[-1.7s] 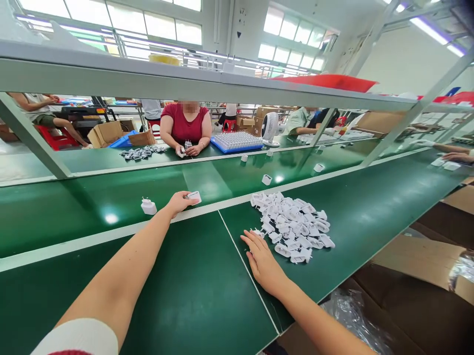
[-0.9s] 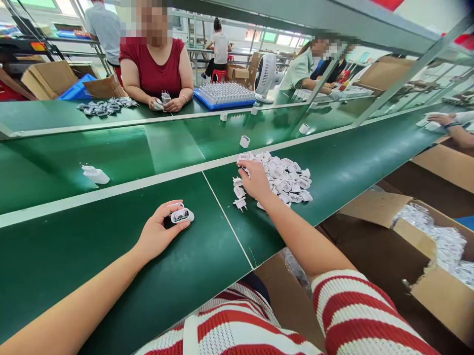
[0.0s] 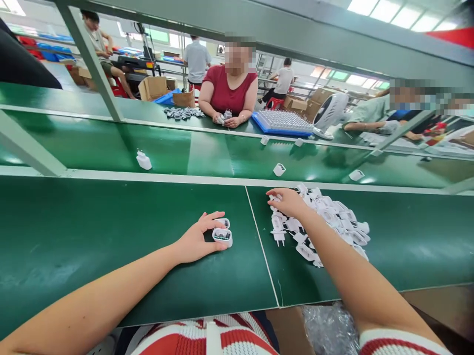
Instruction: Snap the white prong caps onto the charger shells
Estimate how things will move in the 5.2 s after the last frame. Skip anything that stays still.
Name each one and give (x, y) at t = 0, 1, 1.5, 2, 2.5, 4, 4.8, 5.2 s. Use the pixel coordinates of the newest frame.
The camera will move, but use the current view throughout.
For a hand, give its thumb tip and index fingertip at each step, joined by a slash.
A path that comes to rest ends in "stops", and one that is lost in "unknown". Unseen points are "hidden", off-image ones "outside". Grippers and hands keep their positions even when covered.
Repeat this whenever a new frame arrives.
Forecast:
white charger shell: (221, 236) (205, 219) (218, 235) (218, 234) (221, 241) (214, 241) stops
white prong cap: (275, 200) (238, 210) (234, 219) (229, 224) (228, 229) (226, 234) stops
left hand: (227, 249)/(227, 233) (212, 227)/(212, 214) (220, 243)/(224, 232) (222, 243)/(225, 233) (223, 248)/(227, 237) (220, 245)/(226, 240) (219, 247)/(227, 237) (220, 249)/(228, 237)
right hand: (270, 202)/(266, 195) (239, 214)/(232, 199) (235, 217)/(239, 214) (228, 228)/(230, 215) (227, 233)/(228, 226) (225, 235)/(225, 228) (226, 236)/(227, 230) (225, 240)/(223, 234)

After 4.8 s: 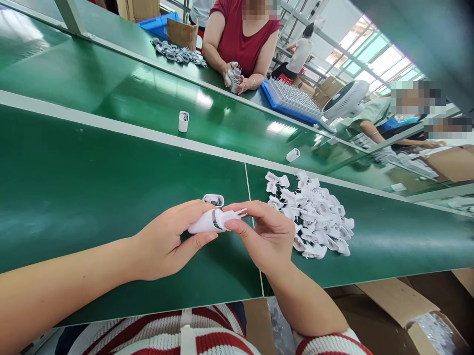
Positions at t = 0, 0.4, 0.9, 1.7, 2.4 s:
white charger shell: (206, 222) (205, 225) (204, 225) (204, 222) (218, 130)
white prong cap: (229, 218) (226, 222) (224, 221) (223, 218) (226, 124)
left hand: (212, 232)/(224, 221) (211, 235)/(225, 221) (208, 234)/(221, 223) (218, 230)/(218, 211) (175, 111)/(151, 87)
right hand: (225, 220)/(229, 213) (222, 225)/(223, 218) (221, 225)/(221, 220) (218, 225)/(218, 211) (220, 126)/(222, 113)

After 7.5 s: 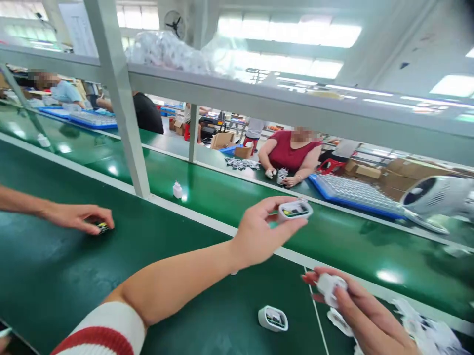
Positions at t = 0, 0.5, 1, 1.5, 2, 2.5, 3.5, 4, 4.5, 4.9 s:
white charger shell: (295, 210) (255, 273) (264, 306) (257, 301) (252, 295) (241, 280) (239, 279) (240, 281) (250, 291) (254, 307)
white prong cap: hidden (310, 316) (313, 314) (295, 305) (294, 349) (259, 332) (263, 329) (265, 326) (292, 316) (286, 316)
left hand: (306, 222)/(295, 204) (267, 289)/(260, 259) (276, 324)/(263, 291) (264, 319)/(261, 290) (255, 309)/(260, 286) (244, 292)/(250, 271) (244, 293)/(247, 270) (246, 296)/(248, 271) (256, 305)/(254, 279) (258, 322)/(266, 299)

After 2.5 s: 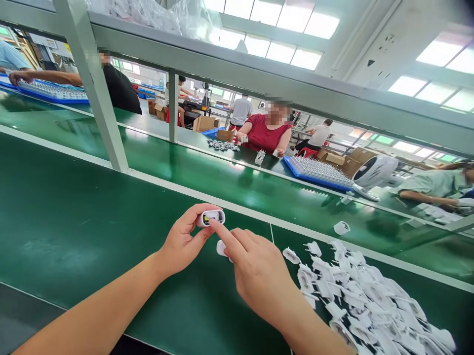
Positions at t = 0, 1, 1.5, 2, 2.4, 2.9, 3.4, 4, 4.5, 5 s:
white charger shell: (211, 217) (209, 216) (211, 218) (220, 226) (223, 235) (224, 235) (221, 238) (216, 236) stops
white prong cap: (223, 248) (227, 246) (229, 244) (248, 230) (243, 230) (246, 226) (235, 231) (230, 231) (228, 233) (227, 235)
left hand: (213, 225)/(218, 210) (213, 225)/(216, 210) (214, 227)/(217, 211) (222, 234)/(223, 220) (224, 245)/(231, 230) (226, 244)/(230, 230) (229, 249)/(234, 236) (229, 247)/(233, 235) (228, 247)/(233, 234) (225, 249)/(232, 240)
right hand: (240, 251)/(211, 222) (243, 250)/(217, 219) (244, 250)/(218, 217) (251, 225)/(241, 218) (242, 232)/(239, 224) (252, 231)/(248, 224) (239, 238)/(241, 222) (237, 235)/(239, 224) (237, 242)/(234, 231) (239, 243)/(225, 237)

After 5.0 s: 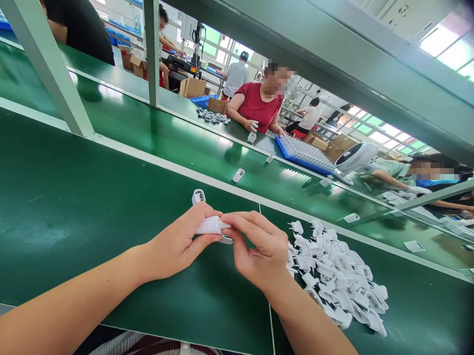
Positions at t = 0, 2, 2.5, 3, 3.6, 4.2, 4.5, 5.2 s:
white charger shell: (209, 226) hidden (182, 132) (170, 132) (152, 133) stops
white charger shell: (238, 176) (238, 176) (238, 176) (238, 176) (218, 145) (222, 256) (219, 256) (219, 253)
white prong cap: (224, 225) (202, 251) (192, 119) (170, 121) (150, 123) stops
white prong cap: hidden (296, 230) (285, 230) (280, 231) (283, 219) (272, 231) (263, 232) (247, 243)
right hand: (232, 228)/(218, 223) (175, 273)/(190, 239) (270, 211)/(273, 199) (281, 231)/(276, 224) (286, 218)/(282, 214) (273, 231)/(271, 221) (268, 232)/(264, 229) (253, 246)/(250, 230)

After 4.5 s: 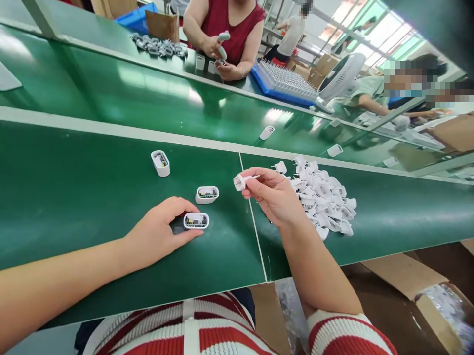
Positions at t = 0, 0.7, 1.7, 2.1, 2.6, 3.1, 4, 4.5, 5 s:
white charger shell: (196, 221) (190, 217) (159, 232) (149, 238) (148, 236) (152, 235) (45, 122) outside outside
white charger shell: (267, 132) (267, 132) (267, 132) (267, 132) (267, 132) (267, 132) (267, 132) (169, 101) (225, 218)
white prong cap: (241, 181) (223, 197) (194, 216) (191, 220) (190, 222) (193, 220) (84, 130) outside outside
left hand: (201, 230)/(198, 217) (199, 229)/(199, 220) (198, 230)/(201, 220) (197, 230)/(203, 218) (197, 230)/(199, 221) (197, 230)/(201, 220) (135, 92)/(116, 80) (172, 103)/(169, 96) (214, 237)/(215, 219)
right hand: (245, 180)/(242, 178) (228, 201)/(225, 184) (198, 215)/(196, 206) (197, 219)/(187, 213) (200, 220)/(190, 216) (198, 221)/(188, 217) (270, 176)/(264, 172) (263, 177)/(263, 177) unknown

